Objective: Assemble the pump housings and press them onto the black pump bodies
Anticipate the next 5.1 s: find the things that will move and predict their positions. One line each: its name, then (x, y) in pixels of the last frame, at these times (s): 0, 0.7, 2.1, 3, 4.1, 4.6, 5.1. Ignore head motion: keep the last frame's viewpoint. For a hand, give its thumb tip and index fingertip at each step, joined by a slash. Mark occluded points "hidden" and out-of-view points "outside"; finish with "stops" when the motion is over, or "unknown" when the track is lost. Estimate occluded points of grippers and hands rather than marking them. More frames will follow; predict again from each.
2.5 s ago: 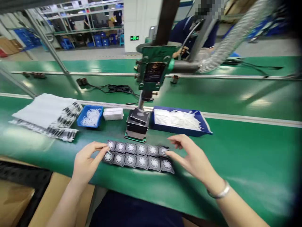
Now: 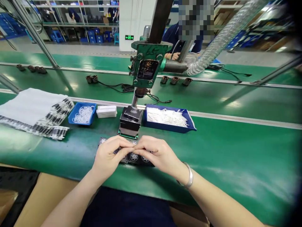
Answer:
left hand: (132, 147)/(134, 149) (112, 150)/(111, 151) (110, 153)/(112, 146) (122, 157)/(128, 152) (128, 152)/(134, 148) (130, 154)/(135, 148) (127, 155)/(133, 152)
right hand: (135, 150)/(132, 153) (122, 151)/(121, 153) (128, 150)/(126, 144) (164, 108)/(164, 110) (136, 154)/(135, 154) (152, 119)/(153, 122) (152, 118)/(155, 119)

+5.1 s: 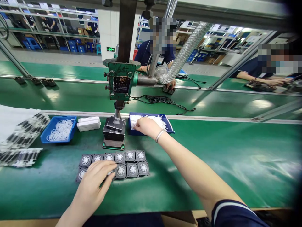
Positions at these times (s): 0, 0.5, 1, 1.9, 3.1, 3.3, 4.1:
left hand: (112, 173)/(117, 167) (111, 174)/(116, 169) (111, 175)/(116, 169) (137, 167)/(144, 169) (136, 165)/(136, 165) (137, 166)/(137, 166) (114, 165)/(115, 144)
right hand: (136, 126)/(138, 128) (138, 126)/(138, 125) (142, 122)/(143, 124) (140, 168)/(141, 169) (150, 163)/(147, 163) (148, 164)/(147, 164) (153, 167)/(153, 149)

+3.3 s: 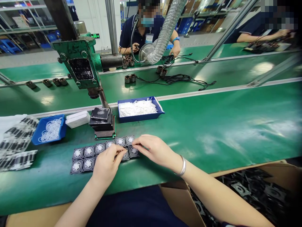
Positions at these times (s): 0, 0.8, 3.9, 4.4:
left hand: (124, 151)/(124, 151) (99, 154)/(96, 135) (200, 214)/(206, 193) (200, 220)/(205, 195)
right hand: (134, 147)/(133, 148) (138, 149)/(138, 133) outside outside

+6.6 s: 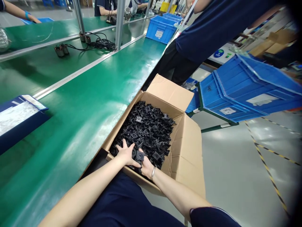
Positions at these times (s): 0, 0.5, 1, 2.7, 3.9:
bunch of black pump bodies: (137, 158) (136, 158) (136, 160) (150, 142) (50, 147)
left hand: (142, 172)/(133, 144) (140, 174)/(133, 145) (132, 178)/(134, 147) (138, 152)/(148, 132) (58, 172)/(25, 156)
right hand: (137, 147)/(128, 151) (136, 145)/(127, 151) (134, 145)/(127, 150) (147, 132)/(145, 126) (37, 128)/(39, 119)

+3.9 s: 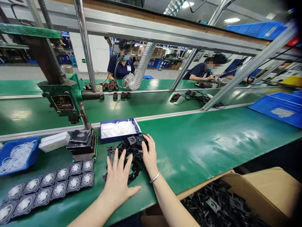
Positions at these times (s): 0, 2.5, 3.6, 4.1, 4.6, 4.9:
bunch of black pump bodies: (130, 154) (138, 150) stops
right hand: (144, 142)/(143, 136) (124, 166)/(121, 159) (117, 160)/(114, 158) (117, 160)/(114, 159) (117, 160)/(114, 156) (117, 161)/(114, 159)

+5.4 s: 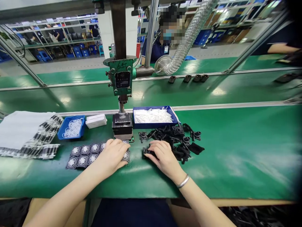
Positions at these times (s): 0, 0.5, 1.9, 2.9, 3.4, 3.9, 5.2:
square pump housing with white valve: (126, 156) (127, 159) (134, 173) (119, 115) (120, 115) (118, 116) (240, 139)
black pump body: (148, 152) (150, 167) (138, 171) (120, 111) (120, 111) (119, 112) (245, 135)
press lever with red knob: (151, 32) (151, 32) hidden outside (179, 0) (188, 18) (143, 12)
left hand: (126, 162)/(131, 150) (129, 164)/(133, 153) (140, 179)/(136, 159) (125, 116)/(121, 108) (125, 116)/(121, 110) (125, 115)/(120, 109) (129, 148)/(132, 139)
right hand: (147, 154)/(148, 152) (149, 168)/(149, 166) (136, 176)/(137, 170) unknown

